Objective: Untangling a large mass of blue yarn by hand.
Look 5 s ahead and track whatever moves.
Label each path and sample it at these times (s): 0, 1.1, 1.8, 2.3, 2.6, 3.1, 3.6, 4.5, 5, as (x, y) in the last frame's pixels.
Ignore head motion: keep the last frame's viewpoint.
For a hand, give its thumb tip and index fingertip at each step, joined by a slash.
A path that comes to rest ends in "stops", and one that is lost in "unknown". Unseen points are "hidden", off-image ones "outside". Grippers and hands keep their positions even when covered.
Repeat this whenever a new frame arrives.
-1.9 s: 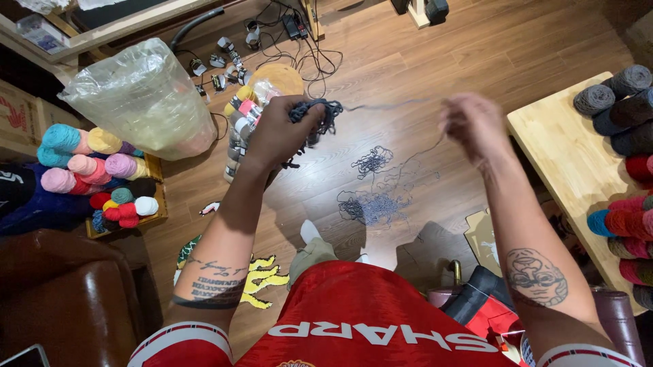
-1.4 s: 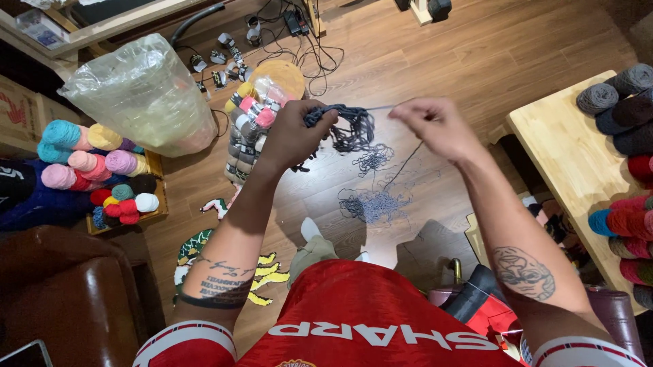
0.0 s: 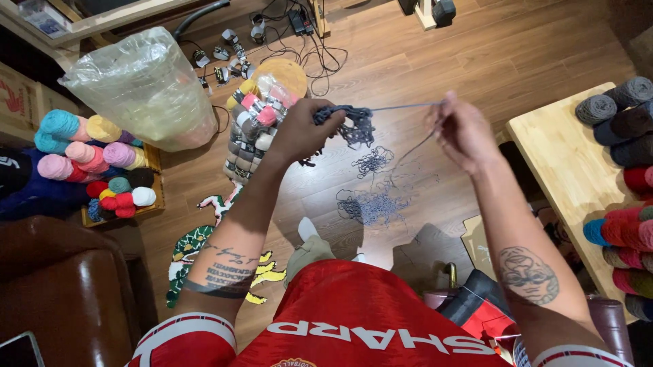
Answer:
tangled blue yarn: (345, 124) (360, 136) (370, 135) (364, 137) (365, 138) (348, 135) (345, 133) (360, 148) (351, 152)
left hand: (343, 119)/(343, 126) (351, 127)/(353, 128) (375, 140)/(371, 118) (377, 143)/(382, 134) (381, 152)/(384, 141) (363, 137)/(367, 126) (365, 129)/(369, 123) (365, 145)/(372, 137) (346, 148)/(355, 146)
right hand: (448, 93)/(441, 117) (389, 146)/(385, 122) (392, 123)/(388, 112) (390, 136)/(383, 124) (392, 139)/(386, 127) (406, 128)/(403, 120) (411, 135)/(407, 113) (410, 107)/(408, 131) (447, 95)/(452, 95)

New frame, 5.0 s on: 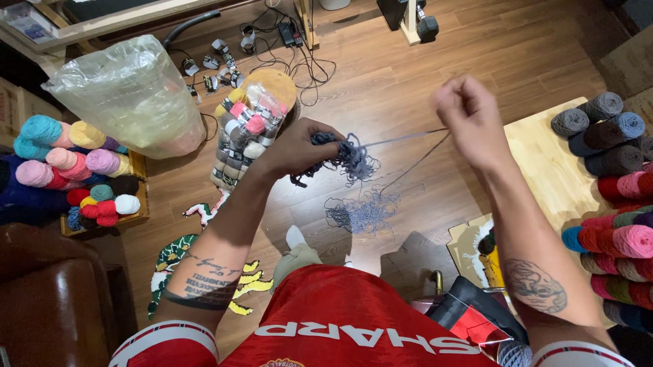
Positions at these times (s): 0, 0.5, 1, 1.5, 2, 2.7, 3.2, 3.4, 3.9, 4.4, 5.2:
tangled blue yarn: (343, 154) (337, 152) (337, 147) (346, 140) (281, 128) (277, 127) (313, 134) (312, 135) (330, 144) (348, 144) (335, 145)
left hand: (338, 151)/(347, 149) (333, 147)/(339, 149) (336, 136)/(338, 128) (354, 141)/(351, 135) (272, 114)/(279, 114) (289, 112)/(283, 113) (326, 113)/(319, 128) (324, 113)/(317, 129) (345, 123)/(339, 137) (352, 169)/(346, 131) (347, 132)/(339, 153)
right hand: (435, 100)/(440, 100) (418, 159)/(407, 153) (367, 160)/(367, 150) (370, 156)/(369, 144) (487, 103)/(483, 108) (423, 165)/(418, 163) (362, 175)/(364, 153) (369, 166)/(367, 156) (347, 162)/(349, 144) (360, 128)/(361, 142) (356, 171)/(361, 132)

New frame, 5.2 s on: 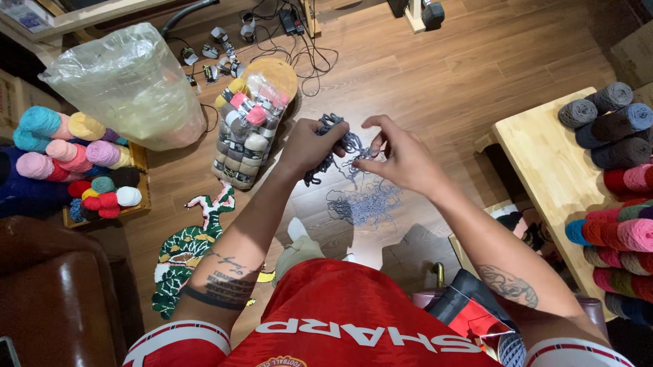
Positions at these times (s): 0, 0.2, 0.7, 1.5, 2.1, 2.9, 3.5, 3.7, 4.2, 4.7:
tangled blue yarn: (337, 141) (344, 149) (354, 143) (330, 145) (341, 151) (326, 145) (317, 140) (319, 136) (311, 129) (320, 131)
left hand: (348, 127)/(341, 149) (360, 145)/(355, 161) (347, 150)/(352, 133) (335, 157)/(332, 154) (345, 164)/(345, 149) (334, 124)/(323, 135) (329, 117)/(332, 115) (338, 140)/(335, 122) (330, 122)/(328, 116) (334, 122)/(335, 120)
right hand: (358, 167)/(363, 127) (362, 156)/(358, 150) (373, 141)/(366, 134) (386, 160)/(383, 153) (365, 156)/(362, 161) (377, 181)/(366, 182) (401, 157)/(388, 162) (394, 170)/(385, 186) (431, 137)/(427, 149) (401, 186)/(408, 177)

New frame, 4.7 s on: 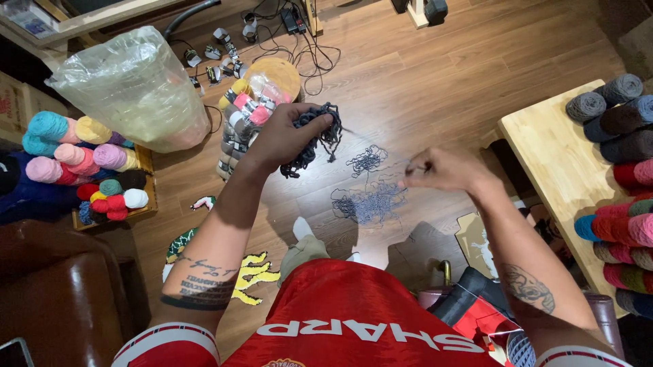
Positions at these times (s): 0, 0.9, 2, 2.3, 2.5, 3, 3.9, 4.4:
tangled blue yarn: (318, 131) (339, 146) (329, 140) (309, 132) (302, 125) (325, 137) (351, 148) (333, 155)
left hand: (332, 121)/(334, 120) (355, 149)/(357, 120) (342, 121)/(341, 132) (311, 111)/(311, 126) (301, 101)/(302, 119) (332, 109)/(331, 127) (331, 170)/(344, 132) (336, 137)/(339, 138)
right hand: (401, 185)/(409, 175) (367, 140)/(357, 136) (379, 154)/(378, 146) (437, 119)/(440, 124) (458, 125)/(468, 140) (363, 169)/(364, 162) (372, 139)/(368, 145) (373, 147)/(376, 162)

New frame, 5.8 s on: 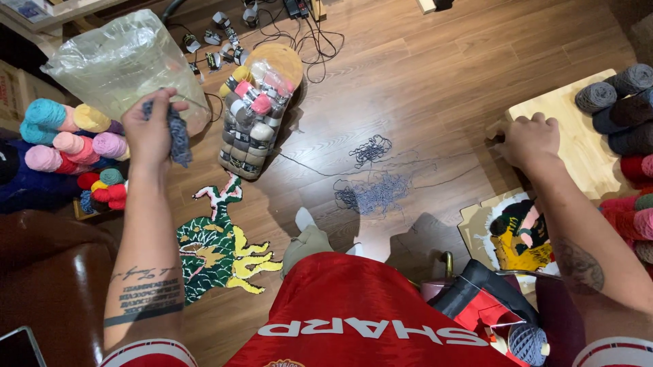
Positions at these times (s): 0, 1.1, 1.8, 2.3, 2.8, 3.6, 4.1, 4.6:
tangled blue yarn: (173, 131) (276, 126) (223, 105) (250, 100) (242, 96) (62, 105) (146, 129) (180, 127)
left hand: (161, 91)/(171, 91) (301, 116)/(300, 101) (229, 85)/(223, 82) (252, 92)/(246, 71) (233, 113)/(241, 84) (38, 88)/(37, 77) (155, 102)/(173, 85) (191, 113)/(202, 98)
right hand: (492, 147)/(492, 135) (349, 119)/(341, 125) (442, 86)/(454, 90) (347, 145)/(352, 140) (305, 88)/(307, 102) (400, 120)/(408, 101) (332, 102)/(334, 78) (310, 76)/(305, 79)

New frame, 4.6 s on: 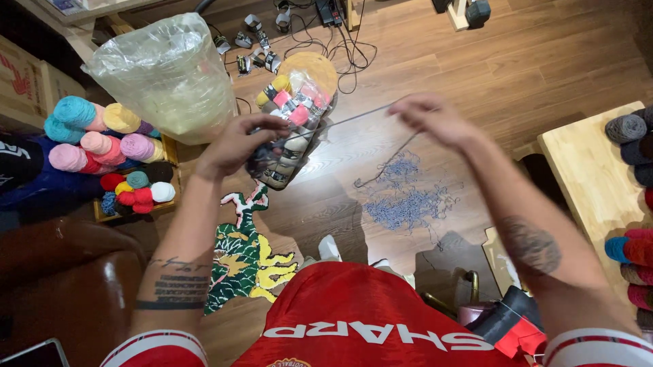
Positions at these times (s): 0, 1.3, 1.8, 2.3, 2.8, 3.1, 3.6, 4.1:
tangled blue yarn: (261, 153) (304, 188) (323, 190) (319, 181) (282, 194) (256, 185) (297, 143) (306, 160)
left hand: (275, 139)/(286, 124) (269, 162)/(267, 150) (341, 154)/(339, 123) (228, 161)/(225, 171) (310, 128)/(305, 141) (195, 159)/(193, 165) (294, 132)/(298, 140) (264, 159)/(272, 165)
right hand: (397, 110)/(389, 112) (397, 100)/(392, 109) (346, 125)/(338, 134) (552, 35)/(543, 37) (334, 119)/(331, 130) (496, 55)/(481, 67) (297, 151)/(300, 150) (471, 34)/(454, 48)

